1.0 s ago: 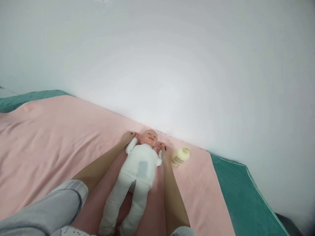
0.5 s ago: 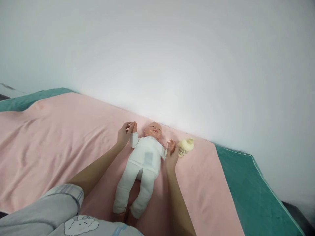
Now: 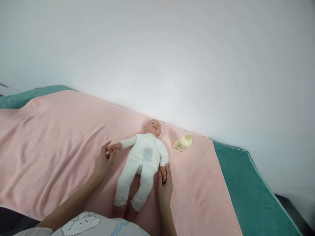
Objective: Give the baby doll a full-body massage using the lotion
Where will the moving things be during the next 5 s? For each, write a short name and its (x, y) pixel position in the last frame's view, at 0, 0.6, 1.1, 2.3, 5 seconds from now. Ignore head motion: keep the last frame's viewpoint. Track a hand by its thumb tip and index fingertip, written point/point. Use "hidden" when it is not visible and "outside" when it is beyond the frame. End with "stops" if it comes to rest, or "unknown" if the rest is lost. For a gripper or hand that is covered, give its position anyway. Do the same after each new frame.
left hand: (116, 150)/(111, 142) (124, 162)/(125, 156) (124, 140)/(120, 132) (139, 122)/(139, 123) (109, 138)/(111, 139)
right hand: (162, 172)/(168, 164) (159, 174)/(165, 166) (172, 156)/(177, 149) (167, 133)/(167, 130) (185, 163)/(184, 161)

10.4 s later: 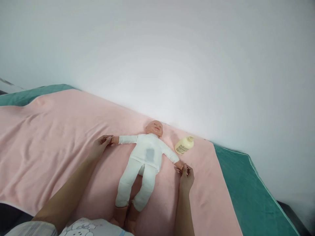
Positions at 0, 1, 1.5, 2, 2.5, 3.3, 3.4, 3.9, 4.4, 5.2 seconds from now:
right hand: (186, 163)/(184, 164) (184, 164)/(183, 165) (183, 164)/(185, 163) (183, 165)/(184, 163) (183, 166)/(184, 164) (183, 166)/(185, 162) (183, 166)/(186, 162) (169, 162)/(171, 153) (157, 163)/(154, 153) (186, 163)/(184, 163)

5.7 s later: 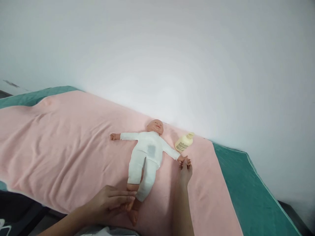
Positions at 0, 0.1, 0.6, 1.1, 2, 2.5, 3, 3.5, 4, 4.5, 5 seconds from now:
left hand: (124, 207)/(134, 197) (125, 196)/(135, 188) (138, 165)/(143, 156) (125, 192)/(134, 182) (115, 204)/(123, 194) (135, 162)/(138, 154) (131, 172)/(137, 162) (116, 212)/(127, 202) (114, 215)/(125, 203) (123, 176)/(128, 165) (133, 159)/(136, 151)
right hand: (186, 158)/(185, 158) (184, 157)/(185, 156) (155, 158)/(151, 149) (174, 154)/(177, 149) (184, 158)/(185, 158) (155, 156)/(154, 149) (166, 154)/(170, 145) unknown

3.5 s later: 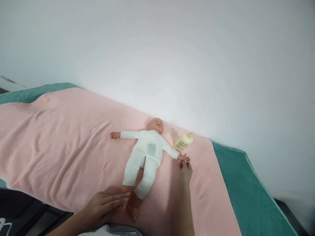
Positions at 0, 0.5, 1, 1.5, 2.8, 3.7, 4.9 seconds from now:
left hand: (117, 209)/(128, 200) (115, 213)/(126, 201) (124, 174)/(129, 164) (133, 157)/(137, 149) (114, 204)/(126, 194) (132, 160)/(138, 151) (116, 213)/(127, 201)

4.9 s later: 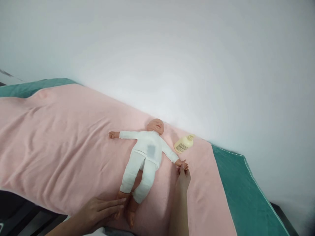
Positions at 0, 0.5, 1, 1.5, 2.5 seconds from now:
left hand: (112, 217)/(124, 206) (117, 190)/(126, 183) (127, 171)/(135, 163) (121, 207)/(130, 197) (128, 180)/(136, 172)
right hand: (183, 163)/(181, 163) (169, 157)/(172, 152) (154, 160)/(154, 152) (180, 158)/(182, 157) (175, 157)/(178, 155)

